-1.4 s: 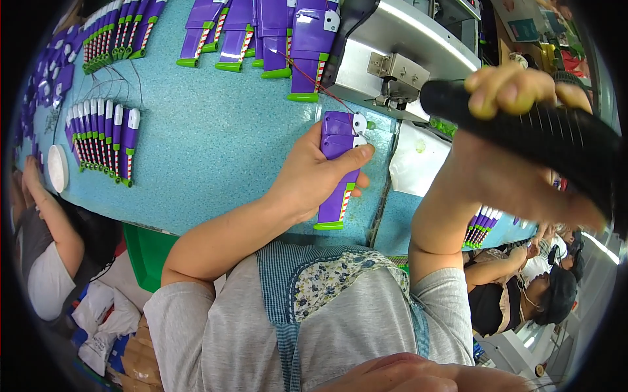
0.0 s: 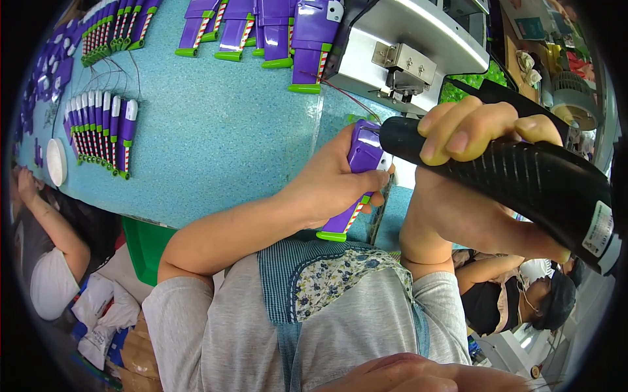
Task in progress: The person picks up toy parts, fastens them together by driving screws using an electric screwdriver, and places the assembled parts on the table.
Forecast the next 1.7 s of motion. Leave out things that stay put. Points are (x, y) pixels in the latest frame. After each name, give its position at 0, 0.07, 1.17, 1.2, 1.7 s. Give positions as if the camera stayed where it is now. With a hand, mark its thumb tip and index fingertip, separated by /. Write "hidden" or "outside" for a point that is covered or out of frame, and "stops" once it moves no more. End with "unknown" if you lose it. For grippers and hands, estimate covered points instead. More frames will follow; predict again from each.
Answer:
purple toy wing with green tip: (357, 179) (358, 179) (359, 172) (358, 171) (290, 98)
black electric screwdriver: (505, 176) (507, 176) (501, 188) (501, 187) (522, 132)
left hand: (390, 178)/(384, 144) (390, 178)/(385, 144) (388, 165)/(381, 143) (388, 165)/(380, 143) (317, 62)/(303, 72)
right hand: (558, 280)/(551, 116) (553, 278)/(542, 111) (545, 288)/(538, 133) (544, 288)/(537, 135) (579, 231)/(558, 82)

